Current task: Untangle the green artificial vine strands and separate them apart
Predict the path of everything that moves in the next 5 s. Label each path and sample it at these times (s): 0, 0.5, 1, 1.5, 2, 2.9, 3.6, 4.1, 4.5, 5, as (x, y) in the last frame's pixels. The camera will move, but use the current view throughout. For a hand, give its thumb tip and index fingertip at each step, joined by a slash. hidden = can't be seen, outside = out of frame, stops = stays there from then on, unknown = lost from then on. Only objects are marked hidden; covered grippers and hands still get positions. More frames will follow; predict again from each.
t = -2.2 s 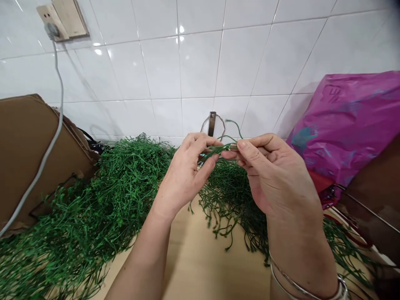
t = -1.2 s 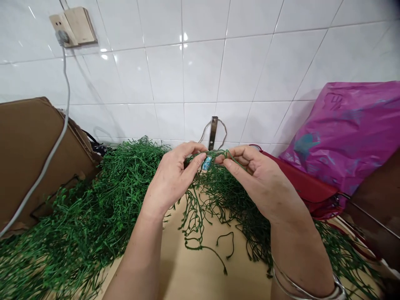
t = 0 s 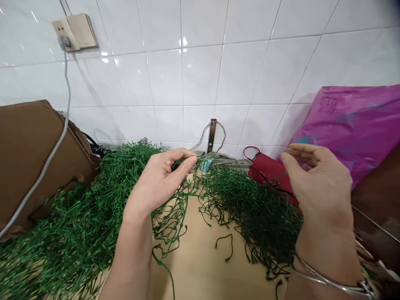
tangled bunch of green artificial vine strands: (178, 196) (196, 189) (198, 194) (196, 192) (190, 184) (210, 178) (187, 192) (200, 197) (189, 195) (195, 187)
left hand: (197, 159)/(197, 168) (206, 163)/(204, 175) (207, 167)/(209, 177) (204, 164)/(203, 172) (198, 161)/(199, 163) (209, 175)/(207, 177) (205, 167)/(202, 184) (213, 174)/(208, 189) (202, 162)/(199, 180) (208, 164)/(204, 177)
right hand: (282, 151)/(283, 149) (222, 160)/(217, 168) (253, 160)/(251, 166) (256, 169)/(258, 164) (206, 167)/(204, 166) (212, 162)/(212, 157) (214, 168)/(207, 165) (226, 159)/(219, 160) (275, 162)/(269, 156) (211, 161)/(211, 163)

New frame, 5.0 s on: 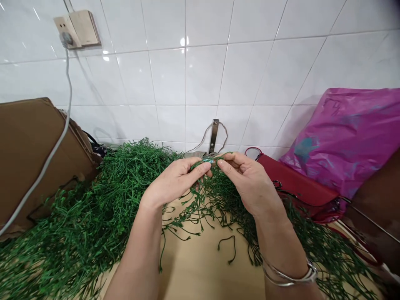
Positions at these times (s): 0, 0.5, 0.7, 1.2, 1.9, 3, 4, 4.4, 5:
tangled bunch of green artificial vine strands: (199, 187) (211, 185) (214, 175) (209, 169) (208, 167) (202, 177) (193, 197) (201, 192) (204, 184)
left hand: (213, 165)/(208, 178) (217, 172)/(213, 165) (213, 166)/(215, 168) (211, 167)/(211, 156) (209, 164)/(208, 158) (208, 165)/(207, 163) (213, 172)/(209, 183) (215, 169)/(212, 181) (209, 161)/(206, 173)
right hand: (216, 162)/(215, 163) (220, 160)/(221, 163) (223, 160)/(222, 163) (228, 162)/(225, 159) (231, 159)/(225, 157) (212, 170)/(209, 161) (225, 165)/(221, 168) (237, 155)/(235, 158) (220, 158)/(214, 159)

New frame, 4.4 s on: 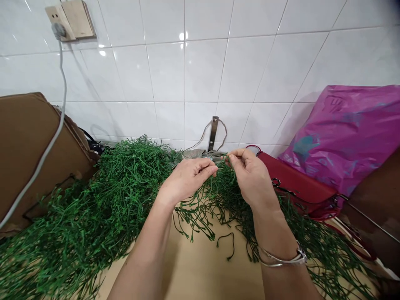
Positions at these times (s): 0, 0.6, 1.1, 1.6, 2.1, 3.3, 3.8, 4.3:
tangled bunch of green artificial vine strands: (200, 190) (204, 183) (199, 193) (191, 178) (202, 184) (209, 157) (223, 160) (187, 166)
left hand: (214, 168)/(212, 179) (209, 159)/(205, 171) (211, 164)/(208, 177) (202, 152)/(200, 163) (204, 152)/(200, 162) (211, 146)/(215, 150) (226, 154)/(232, 158) (181, 133)/(185, 136)
right hand: (237, 153)/(235, 156) (220, 156)/(214, 157) (227, 155)/(235, 172) (249, 158)/(249, 153) (211, 165)/(210, 178) (215, 164)/(218, 165) (229, 160)/(230, 161) (271, 168)/(272, 166)

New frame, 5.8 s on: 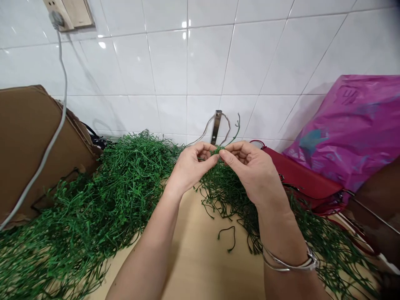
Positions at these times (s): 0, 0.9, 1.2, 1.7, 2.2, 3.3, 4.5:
tangled bunch of green artificial vine strands: (219, 152) (218, 172) (214, 162) (218, 153) (219, 157) (208, 160) (229, 151)
left hand: (220, 156)/(217, 154) (231, 160)/(224, 164) (219, 148)/(215, 149) (223, 148)/(218, 147) (225, 152)/(220, 152) (220, 144)/(215, 149) (227, 148)/(230, 148)
right hand: (220, 151)/(222, 153) (261, 151)/(257, 154) (267, 148)/(266, 152) (255, 146)/(254, 142) (223, 153)/(227, 151) (278, 152)/(277, 151) (237, 147)/(233, 152)

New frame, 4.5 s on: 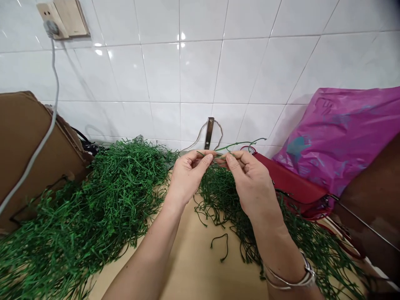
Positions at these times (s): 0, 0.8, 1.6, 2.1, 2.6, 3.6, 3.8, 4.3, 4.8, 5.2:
tangled bunch of green artificial vine strands: (217, 158) (210, 163) (219, 173) (211, 172) (195, 165) (193, 153) (199, 151) (222, 183) (216, 175) (215, 173)
left hand: (216, 155)/(218, 155) (215, 156)/(213, 163) (217, 171)/(226, 166) (206, 161)/(210, 159) (198, 155)/(198, 144) (155, 133)/(184, 127) (155, 131)/(187, 127) (189, 142)/(187, 145) (216, 169)/(212, 172) (212, 163)/(209, 169)
right hand: (225, 154)/(222, 159) (214, 162)/(215, 172) (227, 165)/(225, 173) (213, 166)/(214, 176) (284, 165)/(281, 159) unknown

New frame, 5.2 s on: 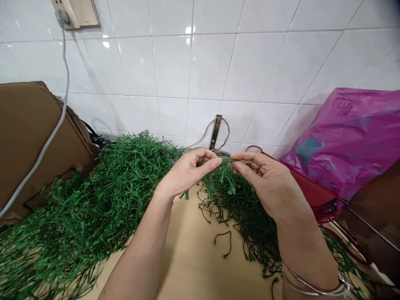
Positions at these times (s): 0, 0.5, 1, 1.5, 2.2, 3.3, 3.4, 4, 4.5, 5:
tangled bunch of green artificial vine strands: (225, 171) (229, 174) (232, 171) (219, 171) (212, 157) (229, 171) (229, 171) (235, 172) (228, 170) (221, 207)
left hand: (223, 160)/(219, 166) (227, 160)/(217, 168) (227, 163)/(222, 165) (218, 164)/(217, 174) (215, 152)/(215, 158) (225, 170)/(225, 177) (225, 170)/(224, 177) (235, 160)/(222, 177) (233, 156)/(230, 174) (219, 194)/(213, 206)
right hand: (232, 163)/(231, 158) (271, 157)/(268, 156) (235, 157)/(231, 160) (227, 168)/(228, 175) unknown

